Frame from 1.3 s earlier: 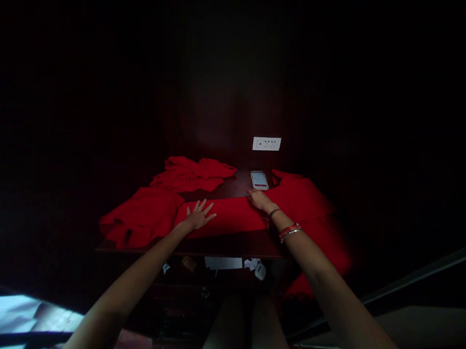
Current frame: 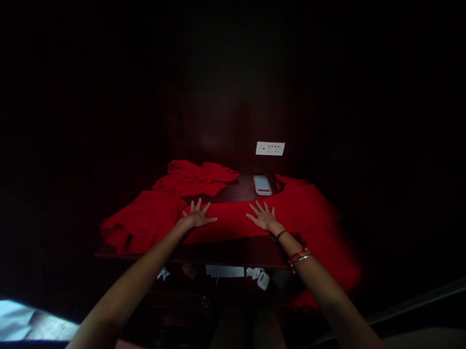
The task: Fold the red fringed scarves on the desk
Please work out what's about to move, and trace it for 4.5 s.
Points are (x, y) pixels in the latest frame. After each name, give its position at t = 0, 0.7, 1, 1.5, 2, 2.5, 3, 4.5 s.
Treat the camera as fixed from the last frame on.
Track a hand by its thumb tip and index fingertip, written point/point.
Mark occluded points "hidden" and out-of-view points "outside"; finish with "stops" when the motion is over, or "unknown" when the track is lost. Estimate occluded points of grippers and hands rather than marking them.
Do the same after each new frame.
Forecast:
red fringed scarf: (237, 219) (227, 220) (229, 223) (241, 218) (243, 218) (243, 218) (221, 221) (240, 216)
left hand: (218, 220)/(211, 206) (214, 227)/(209, 214) (211, 230)/(207, 217) (196, 224)/(186, 214) (193, 217)/(186, 208) (193, 213)/(184, 202) (198, 219)/(193, 209) (219, 205)/(219, 204)
right hand: (247, 213)/(250, 203) (234, 216)/(232, 206) (233, 216)/(234, 207) (193, 208)/(192, 207) (188, 204)/(189, 199) (195, 207)/(197, 194) (224, 214)/(229, 204) (242, 237)/(238, 233)

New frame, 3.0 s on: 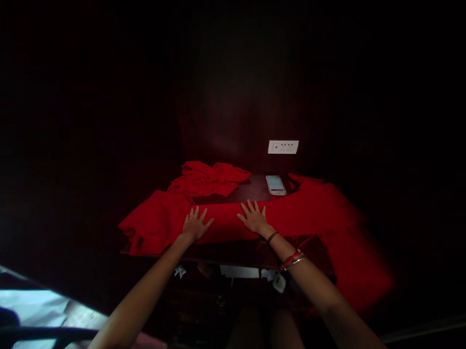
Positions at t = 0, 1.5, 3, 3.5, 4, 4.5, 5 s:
red fringed scarf: (234, 222) (254, 217) (295, 213) (291, 211) (282, 210) (281, 219) (295, 225)
left hand: (212, 220)/(206, 210) (231, 206)/(231, 205) (325, 183)/(327, 182) (285, 194)/(281, 186) (268, 198)/(262, 198) (276, 200)/(273, 202) (300, 198)/(298, 198)
right hand: (238, 214)/(242, 204) (257, 238)/(252, 234) unknown

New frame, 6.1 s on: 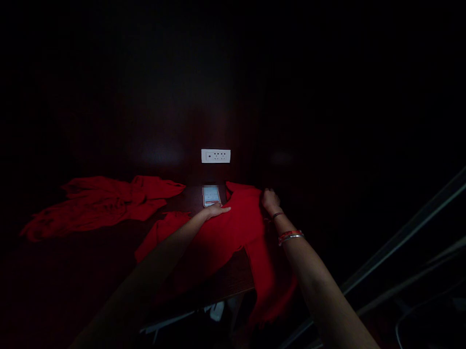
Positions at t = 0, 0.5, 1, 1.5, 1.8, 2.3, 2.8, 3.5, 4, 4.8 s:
red fringed scarf: (227, 231) (225, 232) (227, 237) (219, 235) (195, 246) (187, 246) (181, 252) (196, 243) (178, 242) (178, 256)
left hand: (232, 210)/(226, 211) (224, 215)/(222, 204) (229, 252)/(230, 230) (206, 240)/(211, 222) (154, 232)/(160, 220) (114, 221)/(118, 215) (129, 249)/(141, 229) unknown
right hand: (265, 195)/(264, 194) (247, 212)/(255, 197) (237, 210)/(242, 194) (241, 212)/(249, 196) (204, 247)/(207, 223) (202, 255)/(207, 236) (179, 232)/(181, 218) (205, 220)/(204, 220) (194, 230)/(199, 211) (193, 270)/(200, 244)

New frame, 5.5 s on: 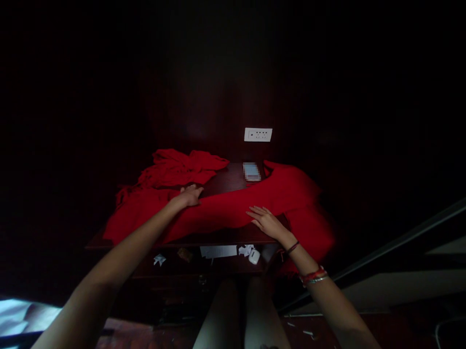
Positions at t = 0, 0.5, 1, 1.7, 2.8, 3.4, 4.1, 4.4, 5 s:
left hand: (204, 202)/(205, 194) (195, 220)/(211, 214) (191, 218)/(207, 211) (206, 216)/(212, 207) (225, 222)/(231, 224) (183, 219)/(196, 216) (148, 206)/(167, 201) (180, 223)/(191, 211) (234, 226)/(239, 219)
right hand: (252, 221)/(246, 213) (251, 214)/(247, 206) (256, 203)/(253, 198) (255, 207)/(252, 206) (261, 217)/(260, 219) (263, 216)/(262, 219) (265, 218)/(262, 220) (264, 219)/(261, 219) (259, 220)/(256, 218)

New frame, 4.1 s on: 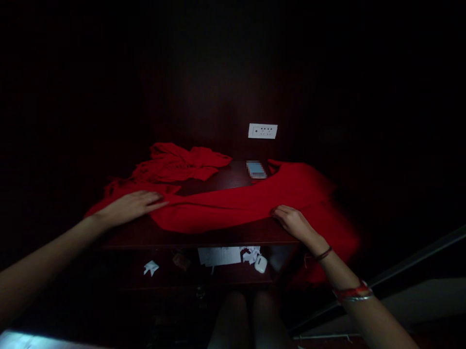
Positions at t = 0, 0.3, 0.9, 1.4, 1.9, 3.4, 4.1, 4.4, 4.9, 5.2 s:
red fringed scarf: (244, 205) (245, 205) (252, 202) (251, 198) (252, 196) (249, 203) (250, 213) (256, 204) (253, 204) (248, 203)
left hand: (141, 199)/(163, 196) (178, 219)/(191, 207) (241, 224)/(246, 217) (244, 219)/(248, 216) (243, 211)/(243, 205) (233, 221)/(229, 221) (254, 204)/(261, 198) (250, 205)/(255, 197) (246, 210)/(247, 195) (236, 206)/(237, 193)
right hand: (276, 216)/(272, 218) (275, 217)/(270, 218) (269, 218)/(265, 216) (263, 217)/(259, 216) (260, 215)/(258, 207) (265, 218)/(260, 220) unknown

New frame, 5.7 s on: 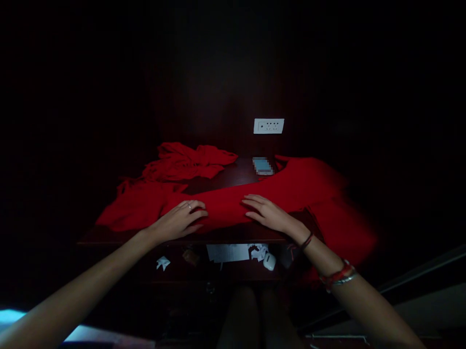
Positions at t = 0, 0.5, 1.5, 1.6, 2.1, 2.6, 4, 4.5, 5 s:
red fringed scarf: (239, 204) (244, 198) (247, 200) (248, 199) (248, 194) (247, 197) (246, 197) (247, 199) (249, 201)
left hand: (202, 225)/(209, 217) (211, 223)/(215, 221) (208, 230)/(211, 226) (207, 224)/(209, 225) (207, 214)/(214, 214) (209, 225)/(211, 222) (104, 121)/(104, 120) (191, 206)/(195, 194) (205, 232)/(208, 233)
right hand: (248, 214)/(243, 202) (244, 221)/(238, 213) (243, 223)/(239, 223) (243, 222)/(240, 222) (243, 212)/(237, 210) (241, 218)/(240, 218) (247, 214)/(246, 217) (245, 223)/(241, 224) (247, 230)/(241, 232)

